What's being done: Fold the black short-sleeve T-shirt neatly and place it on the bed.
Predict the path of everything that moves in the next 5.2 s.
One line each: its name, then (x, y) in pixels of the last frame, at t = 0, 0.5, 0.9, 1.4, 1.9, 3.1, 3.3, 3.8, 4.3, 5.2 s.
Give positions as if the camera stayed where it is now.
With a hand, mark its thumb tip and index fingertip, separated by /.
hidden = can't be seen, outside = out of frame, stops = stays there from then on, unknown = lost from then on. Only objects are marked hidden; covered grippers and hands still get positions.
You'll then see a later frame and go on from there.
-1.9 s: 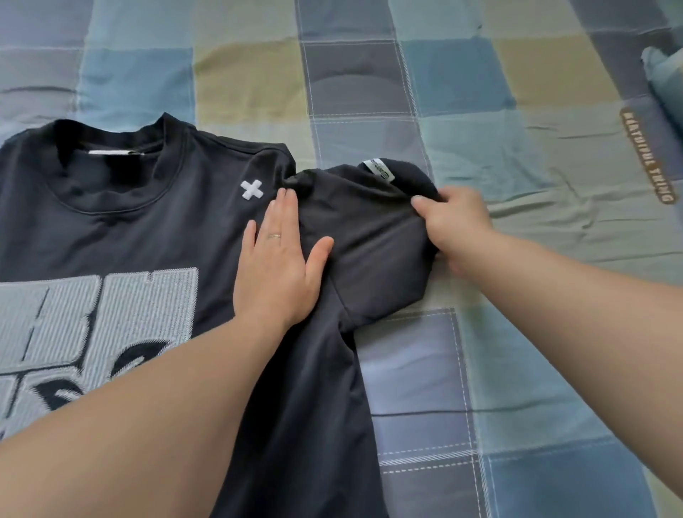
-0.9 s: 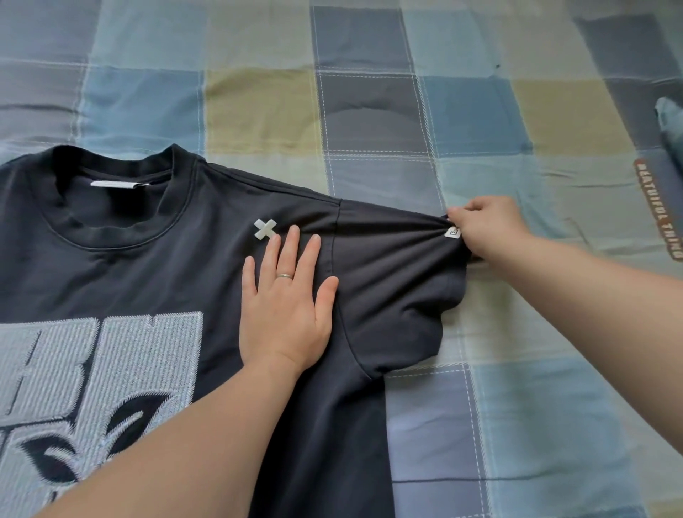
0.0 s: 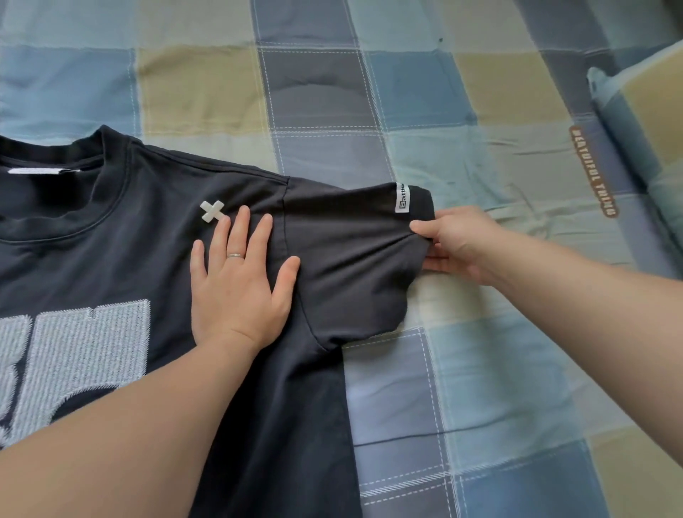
black short-sleeve T-shirt: (96, 363) (62, 406) (62, 436) (6, 515) outside outside outside outside outside outside
left hand: (289, 255)/(262, 216) (292, 321)/(278, 271) (301, 382)/(285, 320) (278, 499)/(261, 412) outside/(266, 509) outside outside outside outside outside
right hand: (404, 228)/(400, 225) (379, 305)/(389, 306) (419, 319)/(430, 317) (363, 480)/(372, 517) outside outside outside outside outside outside

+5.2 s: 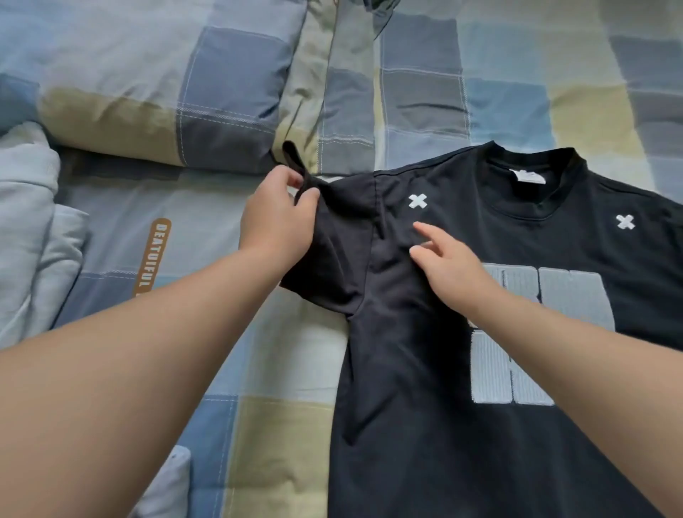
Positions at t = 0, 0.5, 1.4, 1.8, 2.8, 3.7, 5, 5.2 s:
black short-sleeve T-shirt: (539, 385) (546, 385) (551, 384) (551, 384) (579, 365) (523, 369) (546, 399) (546, 399)
left hand: (313, 184)/(303, 186) (411, 281)/(398, 241) (476, 317)/(451, 268) outside (659, 290)/(641, 251) (612, 297)/(590, 261) outside outside
right hand: (412, 246)/(411, 223) (484, 202)/(476, 171) (593, 266)/(590, 226) outside outside (646, 246)/(651, 210) outside outside

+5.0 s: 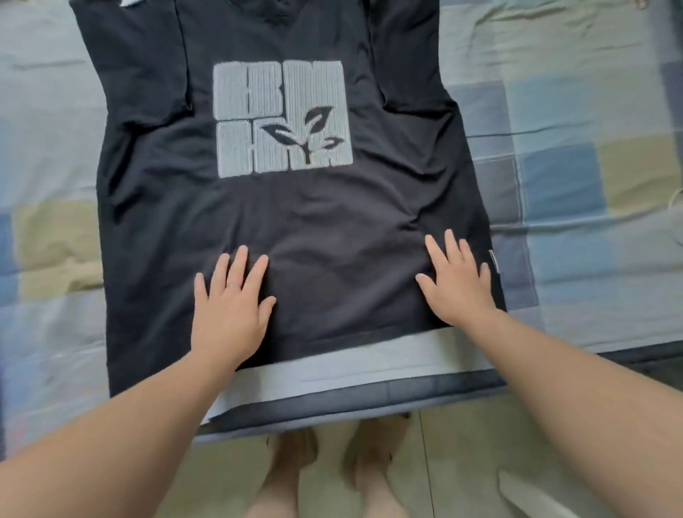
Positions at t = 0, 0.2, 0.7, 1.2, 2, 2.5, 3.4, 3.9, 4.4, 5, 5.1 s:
black short-sleeve T-shirt: (288, 171) (288, 171) (291, 179) (282, 179) outside (164, 444) (284, 219) (294, 223) (295, 220) (290, 222) (287, 217)
left hand: (268, 299)/(256, 261) (236, 331)/(209, 301) (158, 361)/(115, 393) (122, 383)/(123, 376) outside outside (44, 92)/(62, 100) (235, 164)/(218, 129) (194, 117)/(195, 119) (181, 134)/(150, 102) (142, 151)/(77, 131)
right hand: (420, 273)/(430, 237) (441, 303)/(461, 268) (474, 300)/(479, 301) (496, 316)/(505, 304) outside outside (459, 95)/(453, 94) (317, 165)/(323, 132) (355, 102)/(355, 111) (324, 139)/(334, 102) (293, 156)/(289, 113)

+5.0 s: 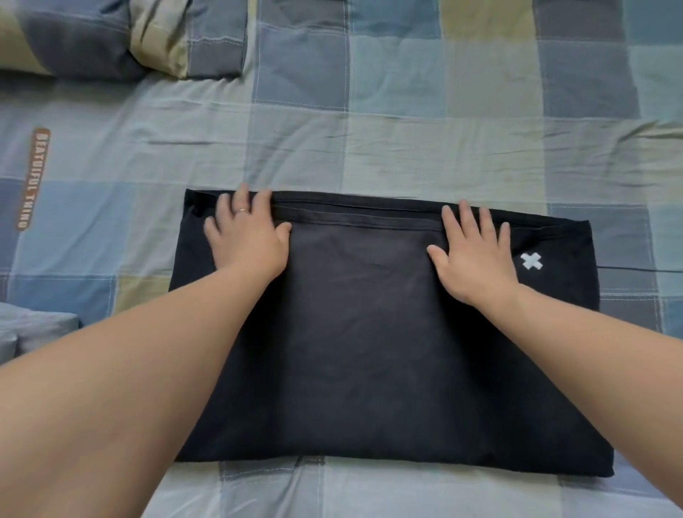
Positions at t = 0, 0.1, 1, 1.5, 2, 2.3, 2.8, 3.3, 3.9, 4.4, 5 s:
black short-sleeve T-shirt: (382, 331) (382, 329) (368, 328) (367, 305) (381, 394) (384, 439) (377, 356) (384, 348) (377, 364) (472, 398) (478, 348)
left hand: (287, 223)/(264, 188) (248, 238)/(193, 212) (198, 392)/(191, 402) (233, 411)/(233, 404) outside outside (221, 307)/(224, 317) (274, 346)/(253, 300) (212, 368)/(180, 369) (437, 388)/(403, 369) (596, 354)/(592, 342)
right hand: (432, 245)/(448, 206) (400, 265)/(403, 219) (409, 386)/(409, 369) (549, 437)/(543, 434) outside outside (549, 318)/(545, 316) (403, 343)/(416, 301) (443, 354)/(449, 318) (541, 366)/(517, 374) (663, 348)/(646, 321)

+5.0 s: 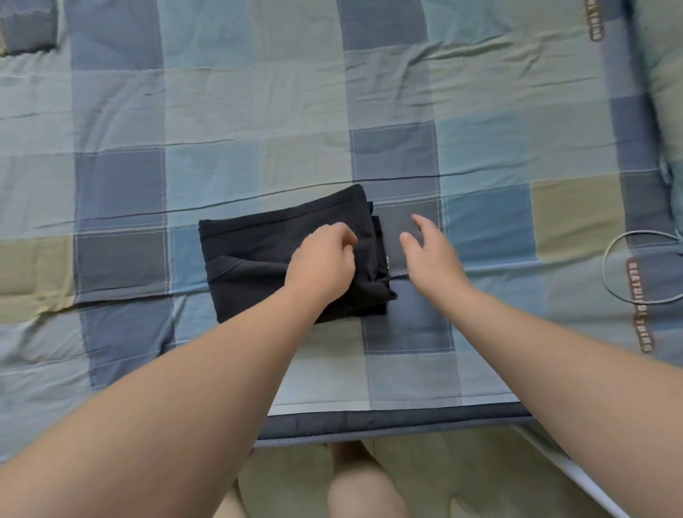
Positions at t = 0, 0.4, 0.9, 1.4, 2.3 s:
black short-sleeve T-shirt: (293, 260) (298, 266) (298, 266) (131, 234) outside
left hand: (344, 242)/(352, 236) (278, 267)/(252, 230) (237, 264)/(209, 264) (36, 247)/(53, 255) outside
right hand: (404, 231)/(409, 216) (331, 258)/(332, 223) (347, 254)/(369, 241) (194, 180)/(200, 164) outside

